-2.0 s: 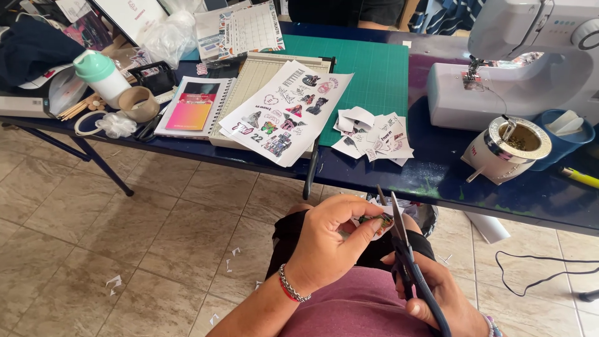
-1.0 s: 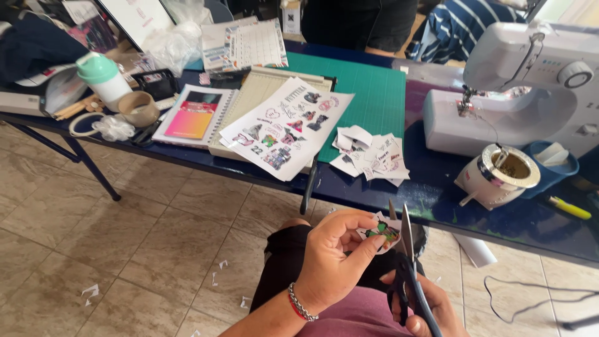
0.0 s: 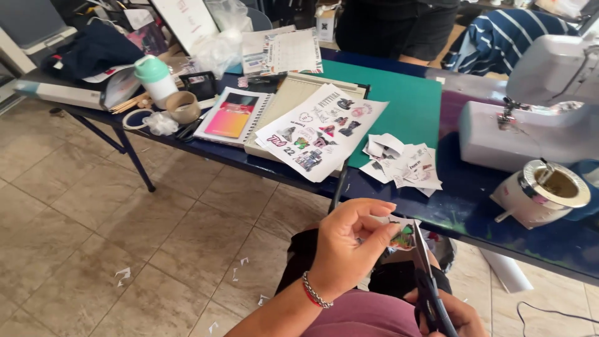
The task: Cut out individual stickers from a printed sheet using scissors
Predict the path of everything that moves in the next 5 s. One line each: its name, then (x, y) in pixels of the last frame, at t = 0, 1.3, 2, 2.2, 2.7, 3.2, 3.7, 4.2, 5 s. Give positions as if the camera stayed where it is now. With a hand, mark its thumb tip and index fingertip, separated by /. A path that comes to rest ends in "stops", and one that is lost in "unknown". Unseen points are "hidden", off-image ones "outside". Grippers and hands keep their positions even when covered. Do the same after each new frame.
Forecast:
dark-handled scissors: (426, 279) (435, 279) (435, 277) (433, 279) (437, 281) (442, 275) stops
green butterfly sticker: (401, 235) (421, 246) (422, 245) (420, 245) (423, 248) (428, 244) (437, 245) (427, 243) (423, 244)
left hand: (395, 228)/(386, 216) (421, 251)/(417, 241) (420, 249)/(416, 238) (418, 247)/(416, 237) (421, 250)/(421, 240) (425, 252)/(424, 237) (430, 254)/(432, 239) (429, 255)/(423, 235) (420, 250)/(422, 234)
right hand: (431, 331)/(405, 299) (441, 333)/(404, 284) (438, 330)/(408, 289) (438, 332)/(410, 290) (442, 331)/(409, 284) (443, 322)/(413, 279) (441, 318)/(420, 288) (438, 317)/(419, 298) (443, 324)/(413, 283)

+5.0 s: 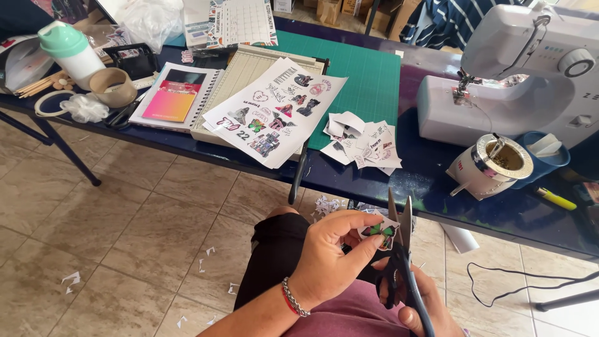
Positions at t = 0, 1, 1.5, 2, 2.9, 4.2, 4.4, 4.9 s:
dark-handled scissors: (402, 257) (392, 264) (382, 270) (382, 272) (392, 263) (384, 267) (386, 267) (395, 262)
green butterfly sticker: (382, 232) (369, 222) (369, 223) (369, 227) (374, 218) (371, 229) (374, 232) (380, 231)
left hand: (380, 239)/(381, 221) (358, 219)/(354, 212) (357, 216)/(353, 211) (362, 224)/(356, 211) (367, 226)/(351, 203) (365, 225)/(356, 214) (369, 228)/(360, 219) (374, 235)/(371, 215)
right hand: (404, 312)/(374, 268) (400, 323)/(372, 279) (394, 328)/(365, 288) (395, 329)/(361, 281) (401, 318)/(370, 277) (395, 322)/(362, 277) (386, 295)/(362, 277) (381, 288)/(371, 281)

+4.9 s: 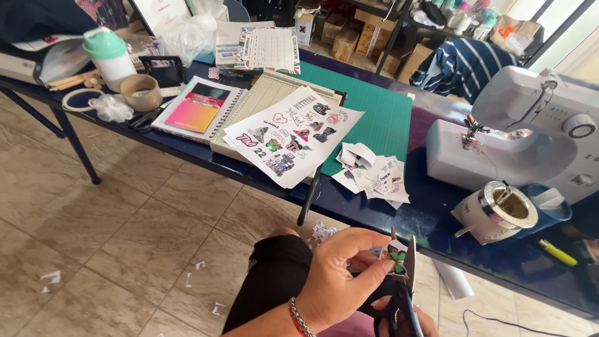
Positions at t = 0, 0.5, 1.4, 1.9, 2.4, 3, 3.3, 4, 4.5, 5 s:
dark-handled scissors: (401, 295) (415, 293) (415, 289) (410, 291) (405, 290) (402, 295) (402, 294) (406, 296) (407, 293) (409, 291)
green butterfly sticker: (396, 258) (404, 262) (415, 265) (405, 263) (396, 260) (390, 263) (392, 267) (399, 269) (410, 269) (401, 264)
left hand: (389, 263)/(388, 242) (394, 258)/(394, 250) (405, 271)/(394, 266) (392, 260)/(386, 253) (384, 252)/(377, 247) (380, 250)/(381, 247) (383, 254)/(383, 253) (388, 259)/(390, 251) (398, 265)/(395, 263) (397, 266)/(389, 245)
right hand: (384, 320)/(375, 311) (412, 313)/(382, 301) outside/(388, 299) outside/(381, 302) outside/(379, 304) outside/(375, 306) outside/(375, 303) outside/(379, 304) outside/(381, 301) outside/(382, 300)

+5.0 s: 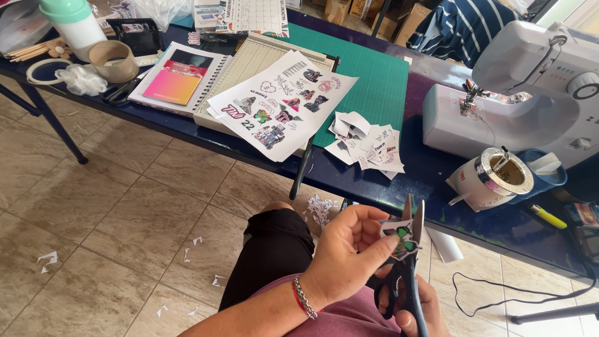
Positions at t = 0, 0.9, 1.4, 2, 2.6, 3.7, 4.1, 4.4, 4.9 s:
dark-handled scissors: (406, 264) (404, 263) (404, 262) (406, 262) (393, 268) (390, 272) (395, 266) stops
green butterfly sticker: (400, 239) (392, 235) (392, 236) (394, 236) (378, 224) (376, 221) (386, 226) stops
left hand: (395, 241)/(387, 220) (384, 231)/(377, 222) (385, 232)/(378, 222) (385, 231)/(381, 221) (376, 216)/(367, 204) (371, 216)/(372, 207) (378, 224)/(374, 218) (380, 226)/(377, 218) (377, 222)/(372, 212)
right hand: (404, 318)/(378, 273) (407, 321)/(372, 265) (406, 320)/(372, 264) (407, 319)/(376, 268) (400, 325)/(369, 280) (397, 329)/(367, 285) (404, 325)/(366, 277) (404, 323)/(370, 278) (400, 323)/(371, 280)

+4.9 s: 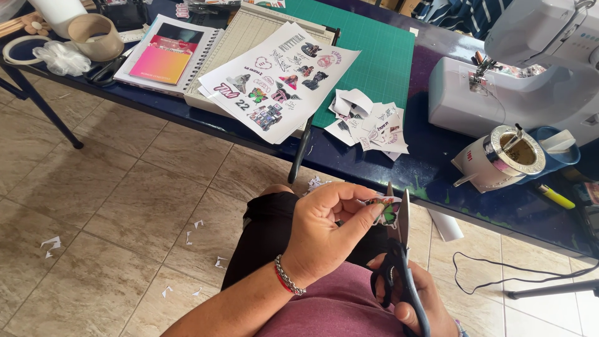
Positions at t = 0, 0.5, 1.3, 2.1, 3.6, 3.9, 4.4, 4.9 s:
green butterfly sticker: (387, 211) (390, 216) (396, 219) (394, 218) (389, 216) (388, 215) (385, 208) (383, 204)
left hand: (379, 209)/(373, 199) (382, 212)/(378, 205) (389, 220)/(380, 211) (386, 220)/(379, 207) (386, 222)/(394, 209) (386, 221)/(393, 208) (378, 217)/(379, 205) (372, 208)/(372, 197)
right hand: (402, 312)/(372, 266) (404, 317)/(368, 263) (405, 309)/(372, 258) (401, 304)/(374, 262) (402, 307)/(374, 253) (402, 305)/(373, 253) (401, 306)/(372, 256) (398, 307)/(370, 262)

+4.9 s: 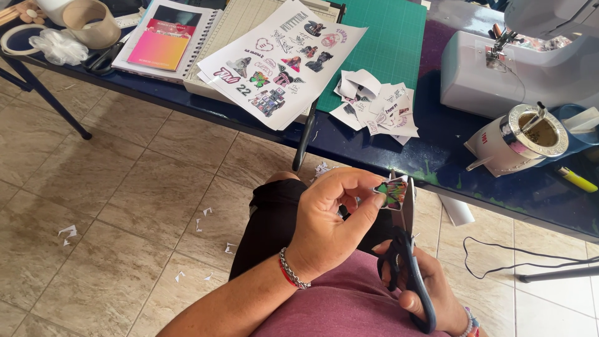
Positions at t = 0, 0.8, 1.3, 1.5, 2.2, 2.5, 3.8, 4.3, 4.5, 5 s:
dark-handled scissors: (403, 242) (405, 244) (412, 236) (413, 235) (409, 235) (406, 238) (401, 240) (401, 238) stops
green butterfly sticker: (391, 193) (394, 199) (401, 207) (403, 210) (395, 205) (390, 199) (384, 198) (388, 204) stops
left hand: (380, 197)/(379, 185) (386, 203)/(383, 193) (395, 215)/(386, 189) (399, 218)/(389, 195) (390, 210)/(381, 191) (382, 201)/(374, 188) (378, 196)/(374, 187) (383, 204)/(378, 196) stops

